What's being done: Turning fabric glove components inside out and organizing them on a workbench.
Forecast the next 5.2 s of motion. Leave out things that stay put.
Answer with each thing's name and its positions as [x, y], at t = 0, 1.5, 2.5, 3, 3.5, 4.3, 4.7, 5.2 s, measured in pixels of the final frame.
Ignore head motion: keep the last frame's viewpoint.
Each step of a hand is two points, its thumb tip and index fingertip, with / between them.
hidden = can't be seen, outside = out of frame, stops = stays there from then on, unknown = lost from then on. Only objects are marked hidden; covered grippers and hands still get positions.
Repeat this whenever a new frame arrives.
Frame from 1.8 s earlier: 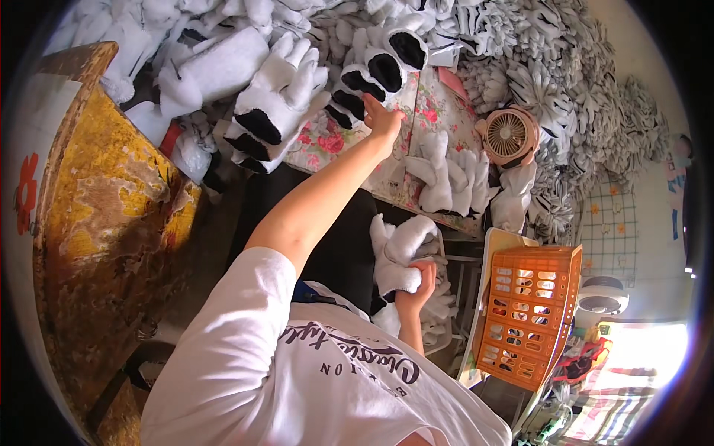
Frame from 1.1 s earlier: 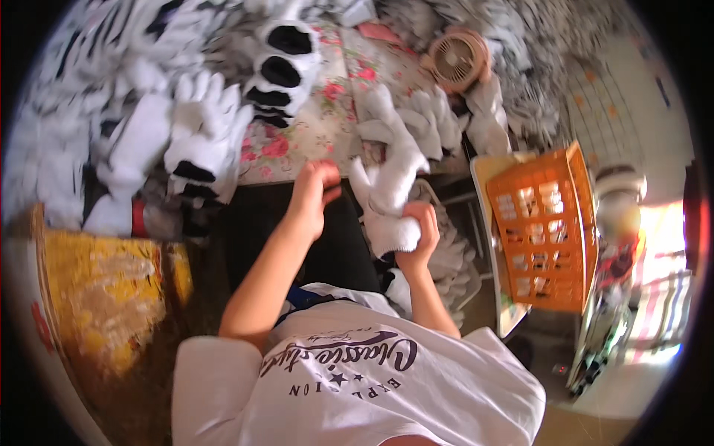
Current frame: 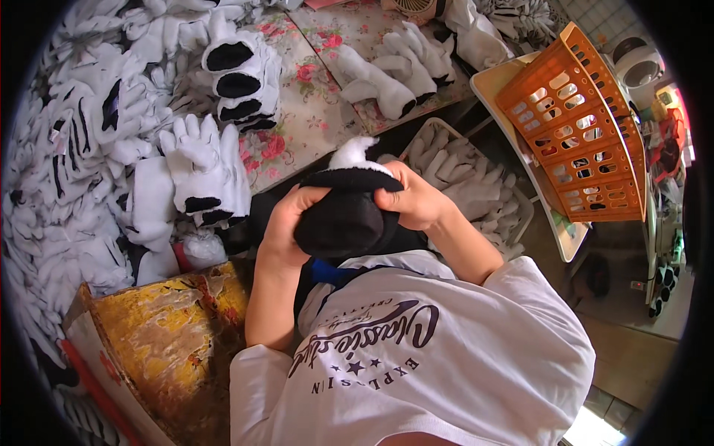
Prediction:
white glove with black lining: [346, 206] [351, 206] [297, 39] [303, 82] stops
white glove with black lining: hidden hidden hidden hidden [453, 207] [360, 163] [354, 172] [327, 179]
left hand: [316, 192]/[336, 187] [350, 192]/[347, 183] [298, 216]/[277, 196] [305, 224]/[288, 204] [328, 224]/[318, 203] [366, 191]/[351, 171] [363, 200]/[348, 190] [334, 204]/[314, 194]
right hand: [378, 196]/[350, 193] [373, 192]/[348, 190] [325, 53]/[313, 29] [404, 134]/[404, 126] [463, 208]/[461, 190] [375, 209]/[378, 154] [354, 195]/[356, 149] [345, 191]/[358, 179]

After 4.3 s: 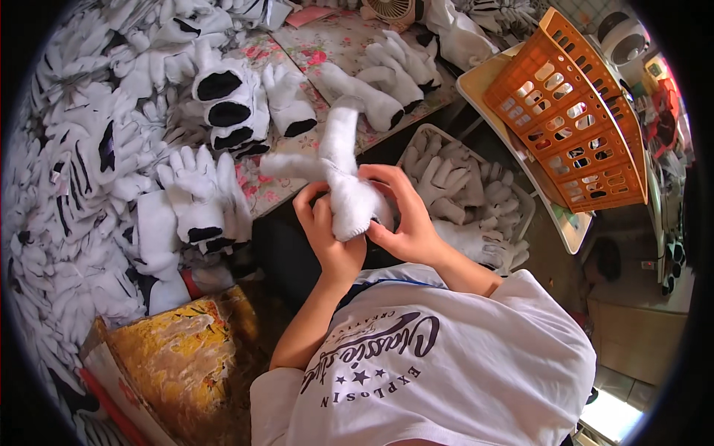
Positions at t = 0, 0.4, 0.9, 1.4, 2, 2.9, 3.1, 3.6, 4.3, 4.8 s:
white glove with black lining: [348, 184] [343, 193] [325, 204] [334, 205] [361, 214] [372, 216] [373, 219] [344, 193] [261, 66] [284, 103]
left hand: [358, 210]/[340, 192] [355, 220]/[339, 212] [329, 225]/[307, 218] [321, 236]/[312, 212] [339, 200]/[349, 186] [361, 245]/[367, 206] [358, 244]/[366, 208] [351, 219]/[343, 222] [299, 265]/[278, 253] [299, 250]/[273, 242]
right hand: [366, 228]/[364, 173] [346, 215]/[343, 170] [336, 213]/[347, 201] [344, 190]/[343, 166] [382, 186]/[349, 194] [399, 168]/[364, 191] [398, 171]/[355, 194] [360, 186]/[364, 162] [308, 84]/[287, 71] [325, 116]/[313, 89]

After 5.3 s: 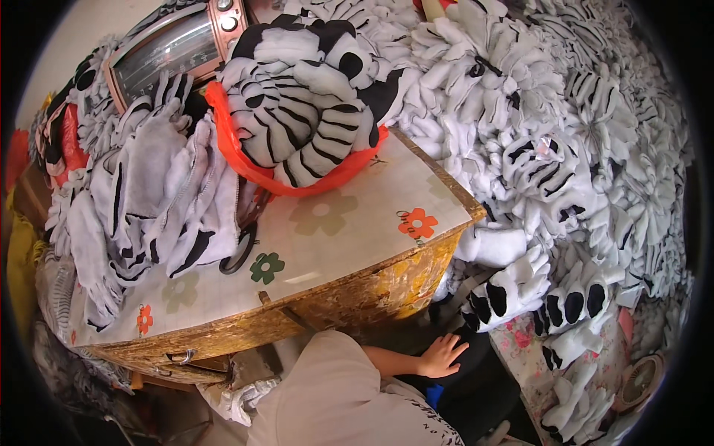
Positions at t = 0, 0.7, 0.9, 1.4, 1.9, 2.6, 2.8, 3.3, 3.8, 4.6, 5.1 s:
white glove with black lining: hidden outside [526, 437] [538, 391] [547, 413] [547, 416] [529, 406] [514, 426] [526, 428] [543, 408] [522, 412]
left hand: [457, 365]/[467, 344] [473, 371]/[480, 351] [514, 402]/[528, 382] [512, 402]/[526, 384] [522, 411]/[540, 400] [504, 432]/[525, 423] [507, 422]/[527, 412] [526, 414]/[533, 412] [530, 416]/[541, 414] [531, 422]/[544, 399] [518, 412]/[529, 414]
right hand: [518, 413]/[532, 405] outside outside [500, 423]/[522, 423] [510, 419]/[514, 428] [548, 420]/[570, 423] [528, 416]/[542, 413] [527, 431]/[539, 412] [547, 444]/[540, 415] [531, 418]/[548, 420] [525, 418]/[533, 412]

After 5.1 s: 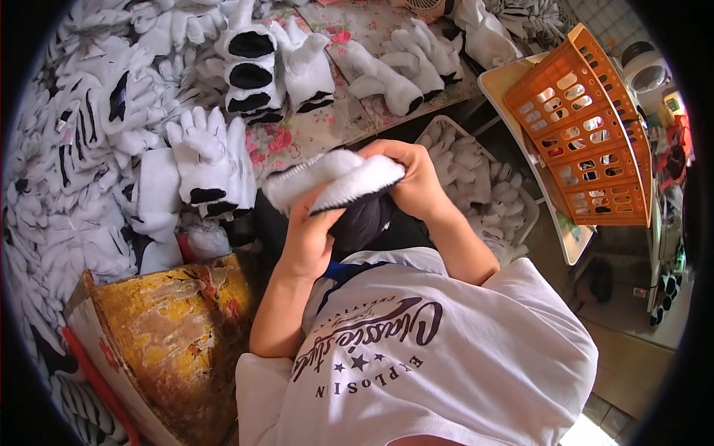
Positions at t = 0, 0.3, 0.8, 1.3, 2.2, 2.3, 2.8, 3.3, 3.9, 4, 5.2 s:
white glove with black lining: [346, 192] [360, 213] [377, 198] [367, 195] [347, 177] [346, 167] [348, 175] [405, 57] [408, 57] [426, 49] [419, 51]
left hand: [338, 207]/[352, 181] [306, 181]/[352, 173] [367, 224]/[364, 180] [323, 194]/[344, 174] [306, 195]/[296, 201] [326, 194]/[321, 191] [338, 210]/[337, 187] [333, 218]/[313, 205] [315, 242]/[305, 229] stops
right hand: [362, 179]/[356, 167] [387, 168]/[360, 158] [387, 151]/[379, 147] [363, 152]/[358, 151] [371, 211]/[361, 180] [368, 192]/[360, 162] [369, 187]/[364, 147] [442, 80]/[437, 50] [411, 92]/[412, 82] [422, 79]/[426, 75] [295, 83]/[315, 61]

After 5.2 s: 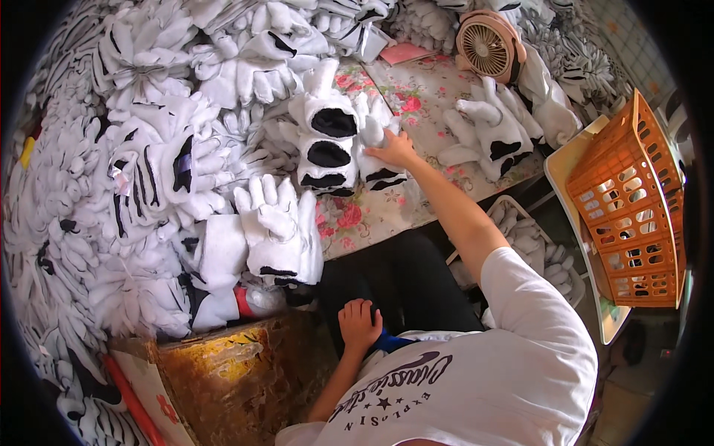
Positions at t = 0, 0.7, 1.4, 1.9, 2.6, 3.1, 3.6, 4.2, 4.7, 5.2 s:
white glove with black lining: [491, 134] [491, 134] [491, 134] [489, 135] [361, 176] [267, 205] [262, 210] [257, 221] [257, 221] hidden
white glove with black lining: [473, 184] [473, 184] [473, 184] [473, 184] [473, 184] [473, 184] [473, 184] [477, 149] [475, 162] [254, 193]
left hand: [378, 312]/[370, 303] [377, 312]/[370, 305] [377, 312]/[371, 309] [381, 310]/[374, 306] [304, 291]/[284, 284] [260, 230]/[253, 208] [261, 238]/[255, 218] [260, 283]/[273, 276] [325, 295]/[313, 289] [241, 249]/[215, 221]
right hand: [366, 154]/[385, 129] [306, 159]/[308, 147] [341, 148]/[335, 120] [501, 128]/[498, 98] [399, 196]/[384, 148] [269, 243]/[275, 209] [407, 174]/[406, 159] [477, 154]/[490, 134] [478, 153]/[478, 152] [277, 202]/[268, 202]

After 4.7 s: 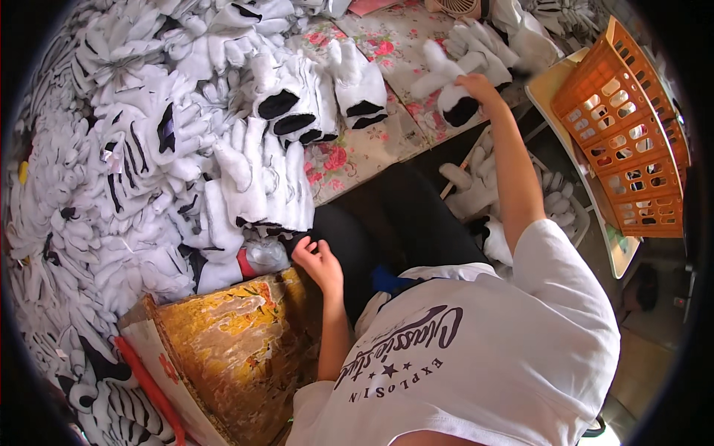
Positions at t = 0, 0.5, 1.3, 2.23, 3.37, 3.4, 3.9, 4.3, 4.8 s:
white glove with black lining: [448, 87] [232, 139] [237, 178] stops
white glove with black lining: [471, 187] [471, 187] [475, 189] [460, 179] [398, 222] [400, 226] [425, 256] [405, 235] [389, 214]
left hand: [320, 241]/[307, 237] [216, 185]/[190, 163] [271, 215]/[262, 208] [433, 228]/[426, 187] [400, 229]/[403, 210] [395, 232]/[402, 212] [379, 218]/[411, 216] [385, 230]/[372, 226] [376, 234]/[367, 221]
right hand: [454, 82]/[455, 83] [255, 148]/[247, 152] [493, 204]/[496, 175] [477, 160]/[464, 129] [413, 194]/[407, 179] [413, 202]/[404, 187] [436, 207]/[403, 196] [430, 240]/[410, 191] [433, 216]/[418, 194]

